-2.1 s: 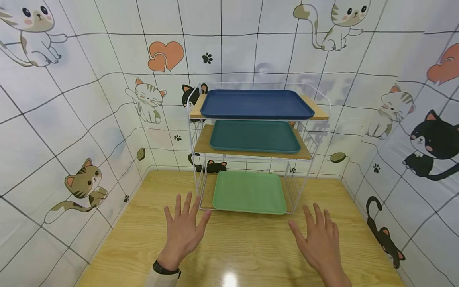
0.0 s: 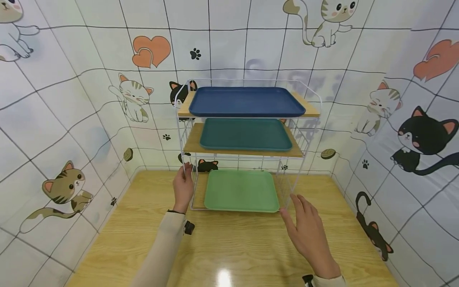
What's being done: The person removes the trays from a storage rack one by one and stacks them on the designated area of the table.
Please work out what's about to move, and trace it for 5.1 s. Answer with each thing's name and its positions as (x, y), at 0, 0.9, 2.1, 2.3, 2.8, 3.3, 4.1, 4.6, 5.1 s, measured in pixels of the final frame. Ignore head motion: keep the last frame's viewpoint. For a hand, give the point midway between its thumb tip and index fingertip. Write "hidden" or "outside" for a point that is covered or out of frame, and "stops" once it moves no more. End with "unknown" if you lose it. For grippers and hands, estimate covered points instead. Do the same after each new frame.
right hand: (289, 202) (305, 154) (305, 104) (304, 102) (301, 105) (294, 114) (300, 103) (306, 112) (306, 123)

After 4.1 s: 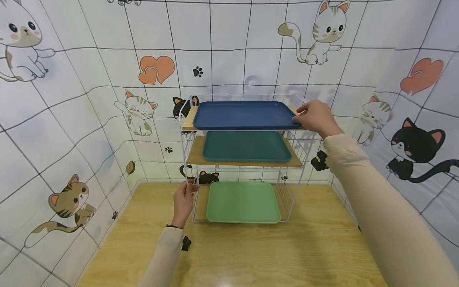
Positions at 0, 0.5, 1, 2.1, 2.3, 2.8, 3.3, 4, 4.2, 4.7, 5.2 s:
dark blue plastic tray: (246, 115) (249, 118) (249, 119) (260, 153) (260, 168) (258, 205) (257, 239) (251, 262) stops
right hand: (297, 115) (303, 123) (304, 134) (320, 166) (321, 180) (315, 220) (308, 252) (299, 274) (301, 276) (297, 273) (294, 277)

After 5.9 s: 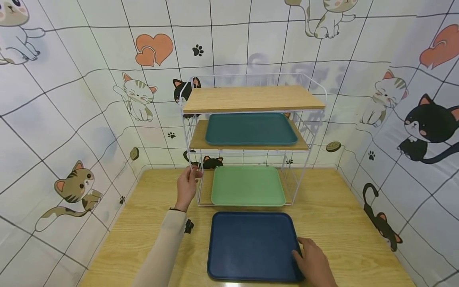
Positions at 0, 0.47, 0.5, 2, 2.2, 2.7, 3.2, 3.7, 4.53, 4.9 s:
teal plastic tray: (251, 128) (251, 128) (251, 128) (249, 130) (249, 130) (250, 131) (255, 137) (266, 160) (259, 223) (255, 241)
right hand: (298, 245) (304, 182) (304, 178) (286, 143) (282, 144) (287, 150) (299, 159) (318, 192) (306, 269) (296, 278)

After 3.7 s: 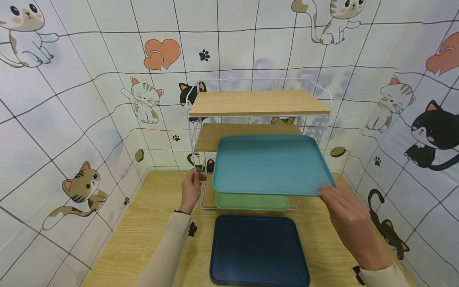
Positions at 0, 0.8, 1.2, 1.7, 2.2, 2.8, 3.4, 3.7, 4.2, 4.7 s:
teal plastic tray: (271, 163) (263, 226) (259, 245) stops
right hand: (324, 196) (312, 274) (301, 285) outside unknown

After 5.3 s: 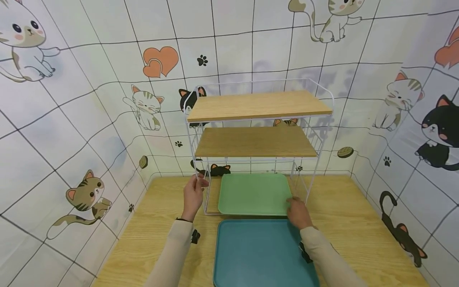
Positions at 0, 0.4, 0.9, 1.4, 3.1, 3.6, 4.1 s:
light green plastic tray: (255, 194) (254, 194) (254, 192) (254, 191) (264, 243) (265, 252) hidden
right hand: (292, 204) (296, 201) (294, 202) (293, 200) (318, 257) (315, 266) unknown

